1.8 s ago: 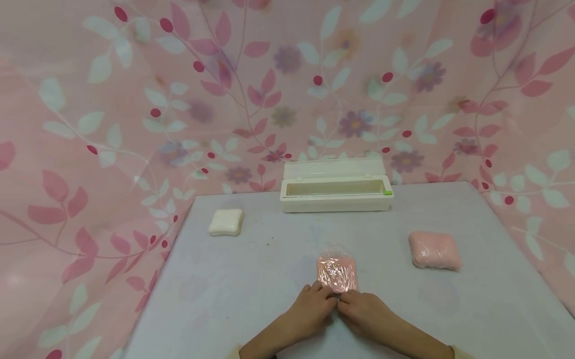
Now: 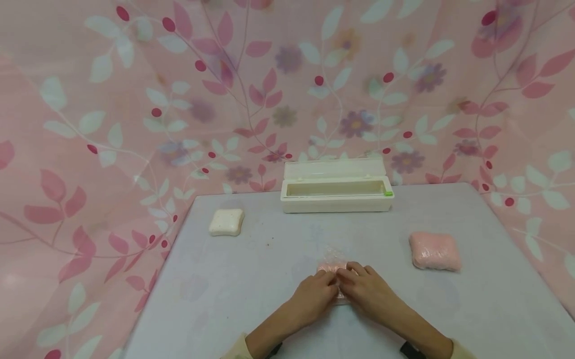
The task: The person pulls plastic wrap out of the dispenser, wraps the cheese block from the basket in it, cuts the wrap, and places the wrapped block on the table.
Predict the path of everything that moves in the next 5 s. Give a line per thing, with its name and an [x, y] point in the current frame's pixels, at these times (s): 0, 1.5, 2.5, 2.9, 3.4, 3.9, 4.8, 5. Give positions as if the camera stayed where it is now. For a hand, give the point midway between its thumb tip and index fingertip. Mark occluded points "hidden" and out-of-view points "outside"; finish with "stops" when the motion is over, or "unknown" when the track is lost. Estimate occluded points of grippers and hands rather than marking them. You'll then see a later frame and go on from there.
pink block in plastic wrap: [336, 280] [333, 275] stops
left hand: [335, 297] [347, 299] [336, 283] [334, 278] [334, 294] [331, 297] [324, 271] [323, 270]
right hand: [341, 291] [370, 254] [368, 259] [364, 267] [347, 303] [343, 301] [343, 275] [342, 277]

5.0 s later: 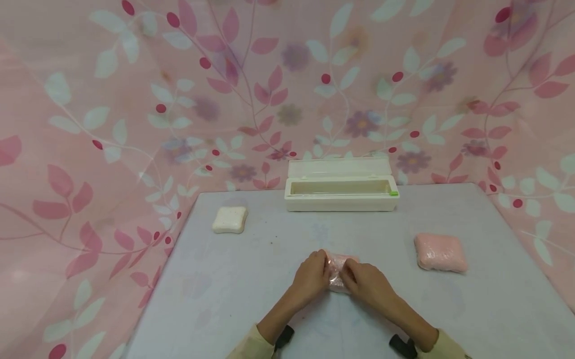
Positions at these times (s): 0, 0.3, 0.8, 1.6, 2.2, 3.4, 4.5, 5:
pink block in plastic wrap: [339, 271] [339, 273] [338, 274] [342, 277] [344, 279] [347, 283] hidden [439, 213]
left hand: [326, 270] [334, 269] [332, 286] [340, 276] [332, 262] [335, 269] [328, 266] [324, 267]

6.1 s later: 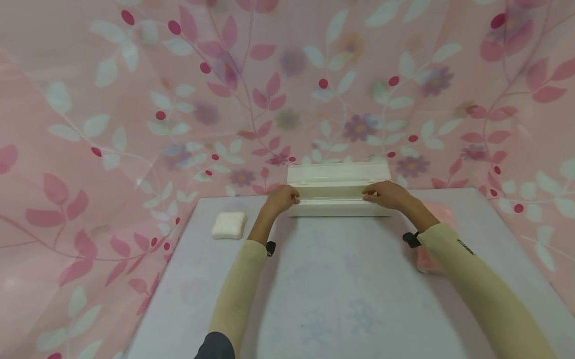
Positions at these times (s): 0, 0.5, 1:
left hand: [298, 200] [296, 195] [294, 183]
right hand: [363, 197] [364, 196] [367, 180]

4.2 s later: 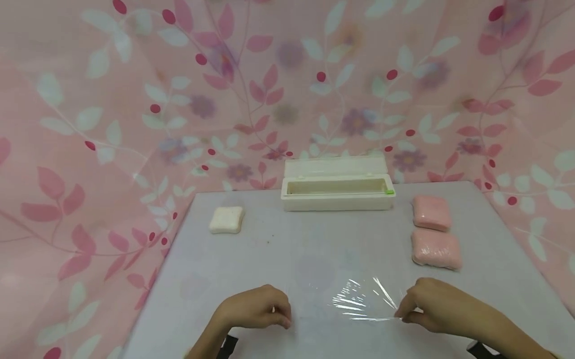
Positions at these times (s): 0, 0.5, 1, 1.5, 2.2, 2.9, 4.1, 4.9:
white cheese block: [226, 219] [226, 219] [226, 219] [228, 220] [230, 218] [253, 218] [348, 281] [344, 277]
left hand: [286, 330] [291, 333] [288, 335] [238, 228] [224, 222] [248, 224] [346, 288] [298, 342]
right hand: [399, 325] [391, 333] stops

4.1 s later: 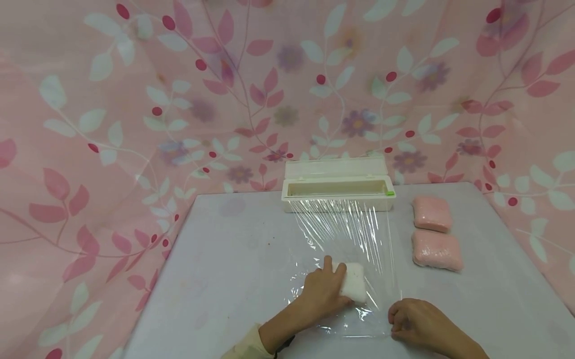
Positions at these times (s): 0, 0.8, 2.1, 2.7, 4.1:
clear plastic wrap sheet: [342, 261] [343, 265] [341, 249] [342, 246] [341, 245]
left hand: [346, 289] [299, 343] [301, 314] [301, 283] [328, 283]
right hand: [394, 338] [393, 336] [389, 291] [384, 275] [360, 279]

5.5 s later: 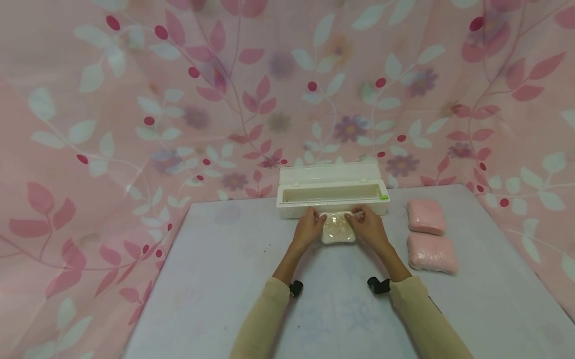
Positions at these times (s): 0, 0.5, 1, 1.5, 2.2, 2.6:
left hand: [321, 217] [320, 218] [317, 220] [341, 207] [379, 198] unknown
right hand: [348, 215] [350, 214] [383, 197] stops

